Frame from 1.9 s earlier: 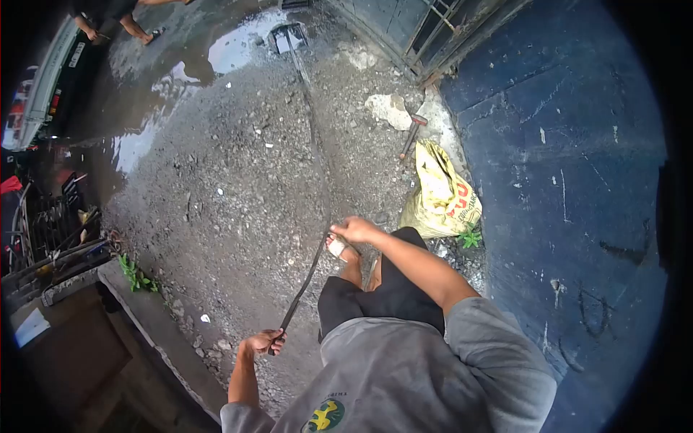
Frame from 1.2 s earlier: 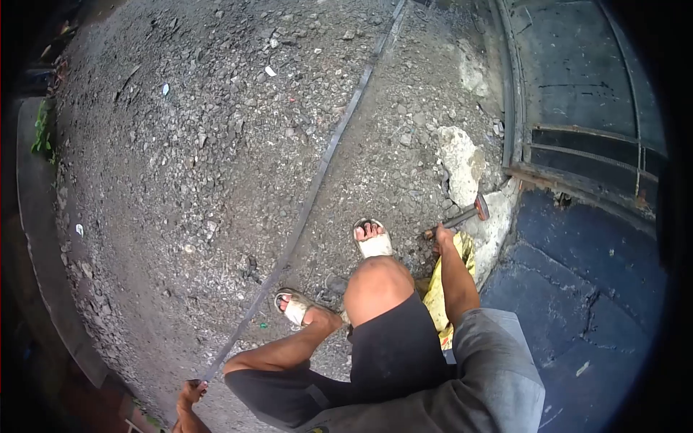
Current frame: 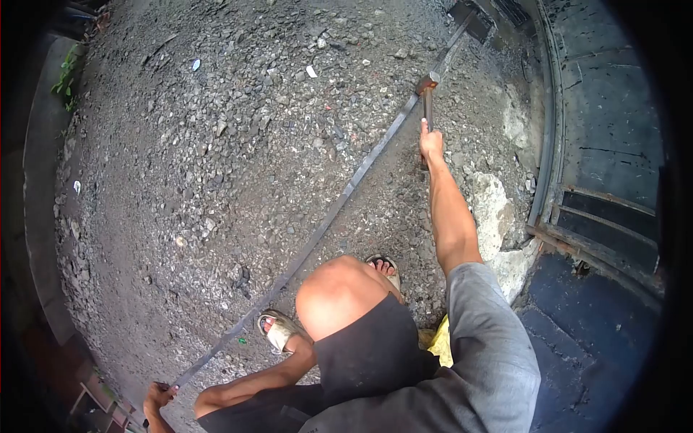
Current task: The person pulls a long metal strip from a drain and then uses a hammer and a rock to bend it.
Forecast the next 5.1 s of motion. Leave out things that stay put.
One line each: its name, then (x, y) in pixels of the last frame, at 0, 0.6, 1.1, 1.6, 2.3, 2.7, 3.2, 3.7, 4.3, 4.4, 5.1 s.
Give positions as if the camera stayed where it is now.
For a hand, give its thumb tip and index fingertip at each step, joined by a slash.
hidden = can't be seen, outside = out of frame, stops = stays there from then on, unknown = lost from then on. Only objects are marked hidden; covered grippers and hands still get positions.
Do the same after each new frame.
long flat metal strip: (335, 210) (333, 218) (339, 218) (332, 231) (331, 222) (303, 258) (288, 269) (282, 259) (259, 275) (253, 277) (226, 246)
small sledgehammer with reddish head: (428, 104) (438, 116) (394, 180) (384, 181) (371, 185) (373, 188) (375, 189) (383, 220) (302, 275) (306, 278) (291, 281)
left hand: (175, 390)/(173, 397) (181, 394)/(179, 403) (205, 382)/(200, 381) (227, 370)/(215, 366) (201, 378)/(188, 375) (155, 399)/(136, 391) (111, 396)/(79, 376) (105, 406)/(80, 394) (106, 417)/(82, 408) (99, 414)/(75, 404) (99, 425)/(82, 419)
right hand: (423, 119)/(425, 139) (434, 129)/(430, 149) (403, 206)/(405, 219) (393, 205)/(403, 211) (382, 208)/(393, 217) (382, 208)/(391, 216) (378, 208)/(384, 216) (395, 246)/(401, 257) (350, 267)/(360, 272) (359, 279)/(368, 283) (313, 277)/(322, 269)

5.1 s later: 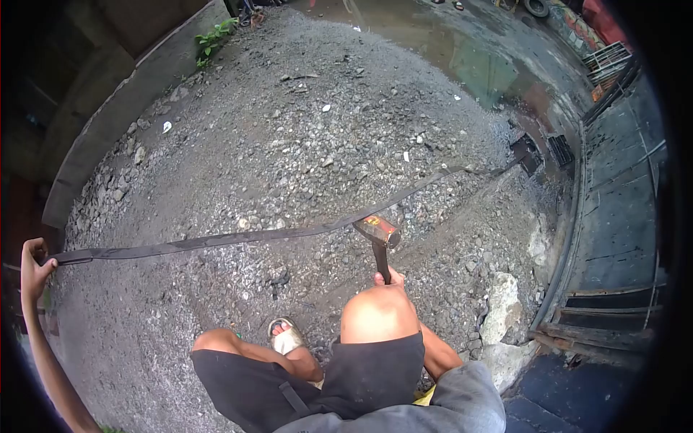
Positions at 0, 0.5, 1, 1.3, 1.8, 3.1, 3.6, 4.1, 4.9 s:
long flat metal strip: (309, 231) (298, 188) (280, 181) (273, 168) (330, 246) (326, 278) (342, 271) (361, 258) (416, 249)
small sledgehammer with reddish head: (379, 247) (392, 204) (388, 181) (395, 157) (388, 272) (416, 239) (416, 242) (456, 243) (486, 392)
left hand: (53, 264)/(40, 243) (59, 278)/(50, 272) (72, 296)/(63, 297) (92, 315)/(83, 323) (86, 254)/(72, 236) (103, 226)/(87, 192) (90, 223)/(63, 210) (97, 262)/(78, 251) (78, 389)/(81, 404)
right hand: (373, 274)/(378, 276) (381, 241)/(384, 251) (383, 222)/(387, 235) (387, 197)/(391, 212) (415, 291)/(428, 289) (416, 257)/(423, 267) (416, 263)/(423, 270) (447, 267)/(440, 277) (408, 393)/(431, 387)

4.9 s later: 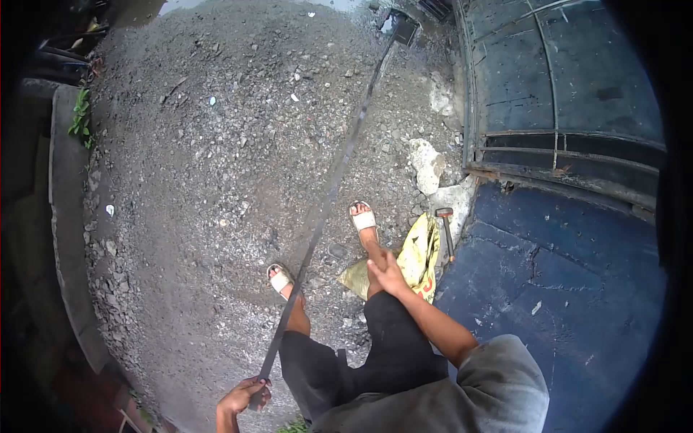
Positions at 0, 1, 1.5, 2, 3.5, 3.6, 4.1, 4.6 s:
long flat metal strip: (330, 197) (331, 231) (349, 210) (355, 226) (401, 93) (398, 93) (366, 128) (381, 106)
left hand: (261, 379)/(267, 386) (281, 393)/(283, 396) (315, 356)/(312, 360) (299, 375)/(288, 384) (371, 132)/(364, 132) (365, 145)/(359, 146) (333, 210)/(319, 204) (316, 153)/(310, 144)
right hand: (369, 264)/(384, 253) (286, 370)/(278, 375) (320, 368)/(310, 378) (280, 395)/(274, 393) (358, 143)/(354, 145) (355, 160)/(351, 159) (323, 225)/(314, 232) (359, 164)/(348, 177)

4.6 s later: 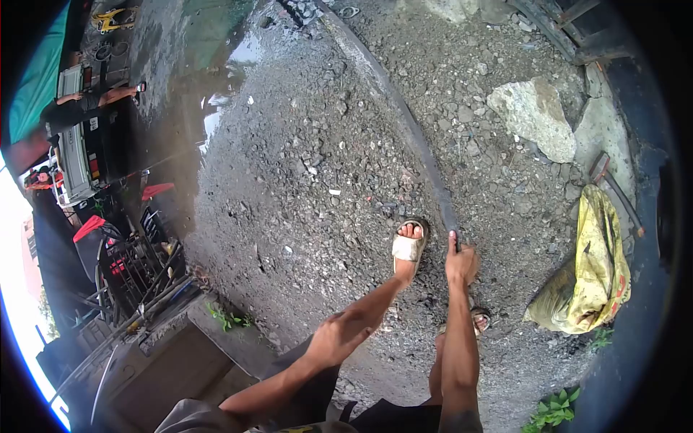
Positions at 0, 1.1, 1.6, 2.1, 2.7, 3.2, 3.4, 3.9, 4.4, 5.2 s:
long flat metal strip: (405, 117) (353, 97) (397, 193) (453, 282) (432, 205) (445, 277) (453, 284) (438, 221) (406, 137) (433, 222)
left hand: (367, 335)/(360, 313) (357, 366)/(347, 347) (368, 381)/(354, 355) (371, 381)/(362, 356) (371, 391)/(368, 365) outside (458, 427)/(453, 431) (455, 400)/(442, 409) (435, 249)/(424, 266) (432, 279)/(419, 301)
right hand: (453, 235)/(455, 254) (406, 269)/(405, 282) (428, 344)/(423, 343) (445, 429)/(441, 430) outside outside outside (433, 429)/outside (426, 309)/(430, 317) (424, 354)/(423, 352)

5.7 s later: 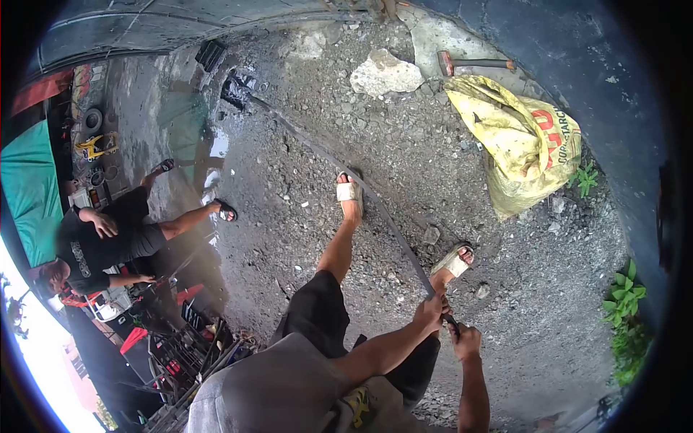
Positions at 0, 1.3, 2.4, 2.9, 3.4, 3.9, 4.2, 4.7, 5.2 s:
long flat metal strip: (363, 184) (335, 162) (286, 143) (364, 188) (383, 187) (310, 149) (295, 147) (300, 168) (371, 194)
left hand: (442, 286)/(440, 297) (427, 264)/(425, 273) (329, 192)/(325, 201) (433, 276)/(430, 289) (465, 300)/(460, 312) (358, 213)/(356, 223) (304, 182)/(302, 195) (362, 237)/(359, 249) (458, 324)/(450, 337)
right hand: (449, 325)/(456, 330) (436, 302)/(442, 311) (335, 225)/(347, 236) (445, 317)/(451, 322) (470, 339)/(475, 348) (367, 252)/(377, 261) (304, 215)/(310, 226) (372, 283)/(383, 289) (459, 365)/(464, 373)

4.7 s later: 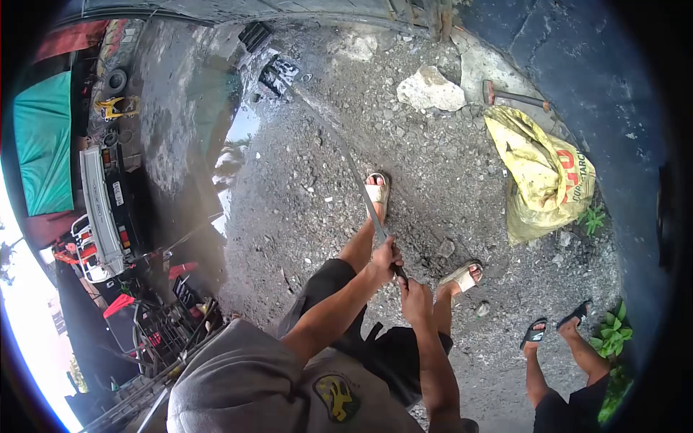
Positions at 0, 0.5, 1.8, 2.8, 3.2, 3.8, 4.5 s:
long flat metal strip: (351, 162) (403, 199) (388, 184) (343, 164) (394, 188) (338, 127) (405, 204)
left hand: (396, 237)/(392, 248) (467, 332)/(459, 342) (433, 256)/(432, 265) (368, 201)/(362, 209) (456, 302)/(450, 308) (345, 160)/(338, 164) (458, 310)/(449, 320)
right hand: (402, 281)/(409, 289) (462, 370)/(464, 379) (439, 305)/(445, 308) (378, 243)/(385, 251) (458, 341)/(461, 349) (346, 190)/(356, 202) (458, 354)/(460, 363)

